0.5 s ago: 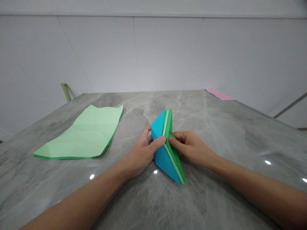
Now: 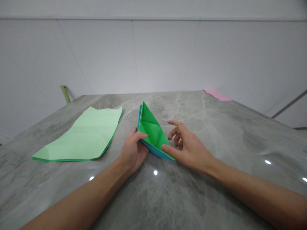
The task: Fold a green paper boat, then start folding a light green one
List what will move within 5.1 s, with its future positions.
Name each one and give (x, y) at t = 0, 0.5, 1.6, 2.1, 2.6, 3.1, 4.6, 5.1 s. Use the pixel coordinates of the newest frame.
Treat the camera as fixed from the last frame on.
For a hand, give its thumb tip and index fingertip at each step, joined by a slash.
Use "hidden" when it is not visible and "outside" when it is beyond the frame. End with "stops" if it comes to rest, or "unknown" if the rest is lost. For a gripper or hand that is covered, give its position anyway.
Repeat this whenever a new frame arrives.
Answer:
green paper boat: (153, 132) (151, 134) (192, 106) stops
left hand: (151, 138)/(147, 126) (147, 132)/(130, 118) (146, 135)/(147, 129) (119, 126)/(110, 125) (113, 126)/(108, 125) (113, 132)/(106, 126) (89, 124)/(85, 123) (60, 141)/(57, 146)
right hand: (162, 147)/(165, 128) (162, 162)/(158, 142) (200, 116)/(202, 106) (177, 129)/(173, 125) (177, 129)/(174, 128) (178, 129)/(174, 128) (176, 129)/(172, 130) (174, 130)/(171, 130)

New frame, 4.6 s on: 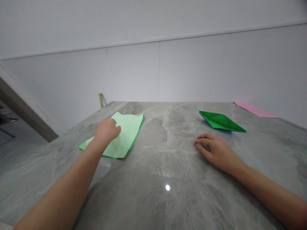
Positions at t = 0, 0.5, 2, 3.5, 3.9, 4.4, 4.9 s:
light green paper sheet: (120, 134) (119, 134) (118, 133) (187, 138) (184, 148) (190, 151) (188, 151)
left hand: (118, 127)/(115, 126) (97, 138)/(94, 142) (126, 159)/(134, 151) (193, 149)/(193, 147) (163, 131)/(162, 129) (167, 135)/(168, 134) (158, 135)/(163, 132)
right hand: (198, 144)/(194, 144) (197, 144)/(193, 144) (196, 145)/(192, 145) (199, 149)/(197, 146) (203, 151)/(198, 147) (204, 140)/(199, 137) unknown

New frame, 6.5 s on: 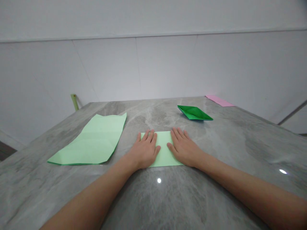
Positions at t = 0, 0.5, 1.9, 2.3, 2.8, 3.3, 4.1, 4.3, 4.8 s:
light green paper sheet: (164, 149) (163, 148) (165, 148) (165, 139) (169, 146) (170, 147) (180, 160) (181, 160) (177, 153)
left hand: (160, 147)/(159, 135) (161, 148)/(159, 134) (145, 136)/(146, 140) (156, 150)/(157, 142) (154, 149)/(151, 125) (153, 146)/(157, 138) (170, 188)/(162, 142) (171, 175)/(162, 141) (165, 166)/(161, 139)
right hand: (168, 145)/(169, 132) (161, 151)/(162, 134) (168, 161)/(163, 140) (170, 156)/(161, 146) (175, 141)/(171, 145) (169, 173)/(156, 165) (162, 167)/(158, 137) (163, 166)/(158, 137) (166, 151)/(168, 130)

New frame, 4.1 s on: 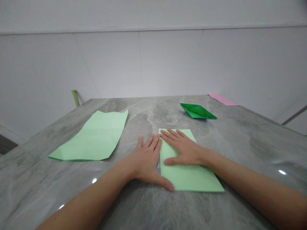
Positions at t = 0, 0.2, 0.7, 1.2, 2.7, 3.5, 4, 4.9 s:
light green paper sheet: (184, 159) (184, 158) (180, 151) (180, 151) (173, 136) (179, 154) stops
left hand: (173, 187)/(165, 140) (174, 173)/(165, 139) (168, 164)/(163, 136) (164, 161)/(172, 148) (158, 137)/(151, 122) (158, 150)/(159, 139) (163, 159)/(159, 136) (172, 166)/(170, 143)
right hand: (165, 165)/(160, 134) (166, 165)/(160, 135) (169, 150)/(170, 128) (173, 140)/(174, 129) (189, 126)/(188, 110) (167, 157)/(162, 137) (166, 157)/(162, 136) (172, 141)/(173, 130)

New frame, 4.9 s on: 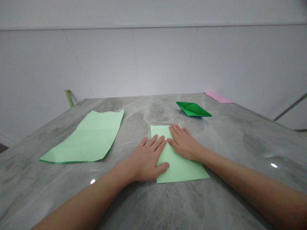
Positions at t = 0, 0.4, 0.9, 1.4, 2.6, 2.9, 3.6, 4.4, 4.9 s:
light green paper sheet: (175, 153) (165, 152) (164, 151) (165, 151) (165, 151) (165, 151) (162, 134) (161, 134) (167, 142)
left hand: (167, 164)/(166, 142) (165, 157)/(167, 141) (172, 171)/(174, 145) (174, 183)/(180, 156) unknown
right hand: (168, 139)/(169, 128) (166, 143)/(164, 130) (172, 165)/(167, 126) (179, 145)/(180, 119) (184, 120)/(181, 113) (175, 134)/(170, 132) (174, 132)/(170, 126) (181, 123)/(178, 118) (181, 129)/(177, 121)

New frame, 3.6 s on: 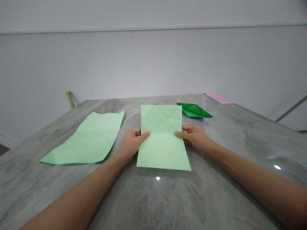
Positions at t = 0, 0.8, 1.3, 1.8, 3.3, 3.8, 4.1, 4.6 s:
light green paper sheet: (162, 136) (161, 135) (168, 144) (165, 130) (163, 142) (163, 136) (159, 138) (154, 146)
left hand: (152, 133)/(150, 132) (149, 129)/(147, 124) (150, 128)/(151, 127) (150, 129)/(145, 119) (159, 154)/(163, 150) (154, 145)/(158, 142) (157, 149)/(159, 149) (160, 159)/(166, 150)
right hand: (174, 134)/(170, 127) (181, 124)/(179, 120) (182, 131)/(178, 123) (181, 125)/(190, 138) unknown

